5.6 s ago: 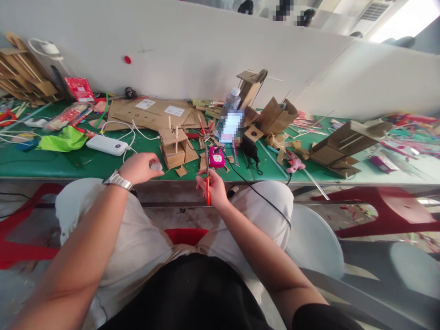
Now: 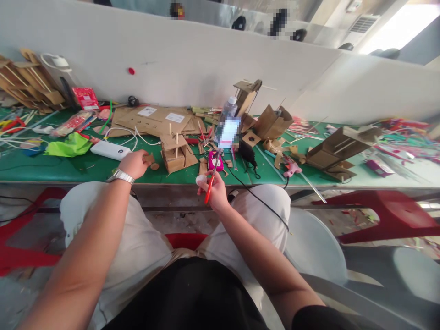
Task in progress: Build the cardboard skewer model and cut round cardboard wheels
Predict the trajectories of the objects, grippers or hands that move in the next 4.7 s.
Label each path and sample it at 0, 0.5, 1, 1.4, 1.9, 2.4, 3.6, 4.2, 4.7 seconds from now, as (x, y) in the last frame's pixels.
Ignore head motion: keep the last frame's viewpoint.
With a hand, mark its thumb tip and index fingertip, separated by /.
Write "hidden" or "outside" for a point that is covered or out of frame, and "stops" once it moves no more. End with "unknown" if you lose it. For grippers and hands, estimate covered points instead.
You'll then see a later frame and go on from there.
red and yellow scissors: (212, 179) (211, 179) (208, 183) (200, 187) (198, 187) (197, 188) (177, 175) (182, 181) (183, 178)
white bottle cap: (201, 181) (200, 179) (198, 183) (190, 186) (188, 183) (193, 193) (182, 176) (188, 188) (190, 188)
left hand: (150, 163)/(148, 156) (152, 161)/(151, 150) (177, 180)/(169, 188) (188, 184)/(181, 191) (189, 181)/(185, 189) (200, 192)/(196, 200) (182, 172)/(186, 180) (184, 181)/(189, 190) (187, 183)/(190, 187)
right hand: (196, 180)/(207, 175) (196, 179)/(206, 175) (193, 184)/(201, 179) (184, 190)/(194, 184) (186, 187)/(191, 182) (190, 194)/(191, 181) (201, 180)/(197, 179) (198, 131)/(198, 132) unknown

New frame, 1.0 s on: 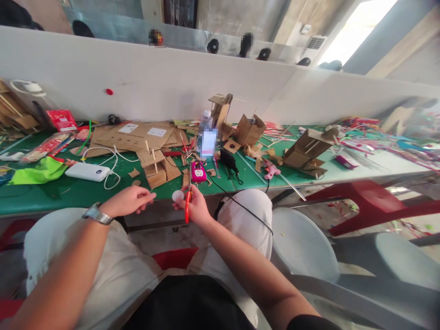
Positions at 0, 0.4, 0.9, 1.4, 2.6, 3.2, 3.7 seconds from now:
red and yellow scissors: (189, 195) (182, 200) (179, 200) (180, 201) (155, 191) (158, 197) (160, 193)
white bottle cap: (178, 196) (172, 200) (168, 197) (173, 207) (160, 191) (164, 204) (167, 204)
left hand: (157, 195)/(151, 205) (169, 198)/(163, 207) (170, 195)/(166, 204) (179, 206)/(177, 214) (159, 188)/(165, 194) (160, 197)/(166, 206) (164, 198)/(167, 202)
right hand: (172, 198)/(183, 191) (165, 205)/(176, 197) (166, 202)/(174, 196) (173, 208)/(174, 195) (180, 193)/(178, 192) (178, 143)/(179, 144) unknown

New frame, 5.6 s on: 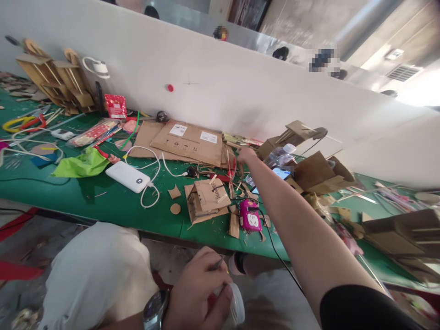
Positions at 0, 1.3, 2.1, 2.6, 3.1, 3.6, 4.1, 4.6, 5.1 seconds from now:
red and yellow scissors: (220, 269) (212, 256) (211, 262) (215, 269) (202, 262) (190, 250) (215, 295) (226, 292) (251, 271)
white bottle cap: (235, 303) (225, 256) (228, 262) (229, 271) (213, 246) (185, 226) (215, 278) (213, 271) (218, 265)
notched cardboard strip: hidden (236, 284) (225, 277) (227, 283) (219, 261) (193, 231) (222, 294) (217, 288) (212, 293)
left hand: (229, 289)/(230, 294) (226, 254)/(216, 262) (227, 260)/(217, 263) (231, 269)/(215, 273) (217, 249)/(211, 245) (191, 229)/(186, 225) (225, 287)/(211, 266) (220, 275)/(213, 260) (221, 265)/(204, 268)

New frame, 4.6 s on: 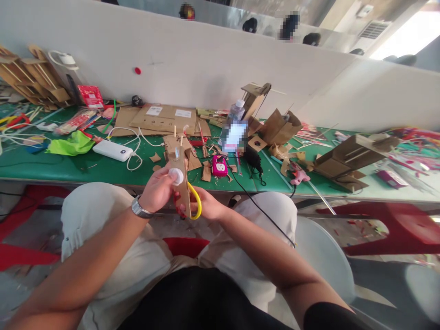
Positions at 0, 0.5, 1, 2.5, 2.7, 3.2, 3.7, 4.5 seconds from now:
red and yellow scissors: (188, 190) (207, 179) (205, 182) (204, 183) (204, 183) (205, 184) (204, 184) (200, 183)
white bottle cap: (176, 176) (185, 181) (187, 183) (186, 182) (187, 182) (188, 183) (187, 183) (179, 177)
notched cardboard strip: (180, 185) (182, 196) (185, 198) (185, 201) (186, 201) (184, 200) (184, 200) (181, 192)
left hand: (178, 172)/(178, 174) (185, 177)/(177, 186) (189, 178)/(183, 182) (192, 181)/(187, 185) (192, 181)/(187, 186) (192, 182)/(185, 187) (192, 182)/(184, 188) (184, 175)/(180, 177)
right hand: (180, 210)/(178, 198) (188, 189)/(200, 182) stops

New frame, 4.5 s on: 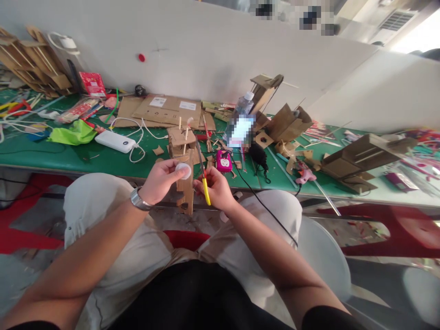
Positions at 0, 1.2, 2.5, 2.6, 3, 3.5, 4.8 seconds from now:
red and yellow scissors: (204, 178) (208, 174) (215, 174) (215, 174) (212, 174) (210, 173) (202, 191)
white bottle cap: (183, 171) (192, 180) (195, 183) (195, 181) (194, 180) (178, 164) (187, 172)
notched cardboard strip: (185, 186) (190, 192) (189, 197) (188, 197) (187, 196) (176, 181) (183, 187)
left hand: (189, 169)/(184, 171) (200, 180)/(190, 182) (199, 186)/(196, 183) (199, 184)/(196, 183) (198, 181)/(193, 182) (183, 165)/(182, 165) (193, 172)/(188, 175)
right hand: (189, 184)/(204, 179) (194, 186)/(208, 169) (197, 184)/(214, 170) (197, 184)/(214, 170) (197, 184)/(212, 170) (204, 179)/(202, 175) (191, 201)/(192, 193)

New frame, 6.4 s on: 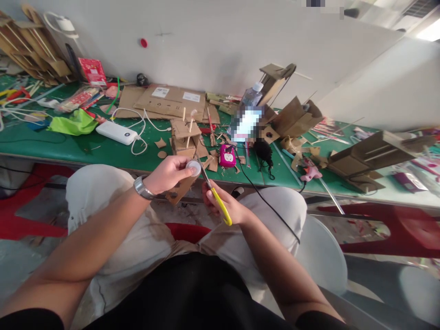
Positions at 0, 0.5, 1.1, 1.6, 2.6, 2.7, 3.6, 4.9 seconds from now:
red and yellow scissors: (210, 186) (209, 190) (207, 195) (209, 195) (214, 201) (213, 201) (210, 205) (229, 187)
white bottle cap: (193, 168) (192, 171) (187, 177) (189, 181) (191, 189) (190, 189) (186, 191) (210, 185)
notched cardboard strip: (182, 186) (177, 186) (170, 189) (171, 190) (178, 190) (177, 189) (171, 191) (205, 202)
left hand: (199, 171)/(196, 171) (198, 174)/(194, 175) (188, 179)/(191, 156) (192, 183)/(196, 160) (195, 191)/(199, 171) (194, 191)/(199, 173) (189, 194)/(196, 177) (213, 186)/(212, 179)

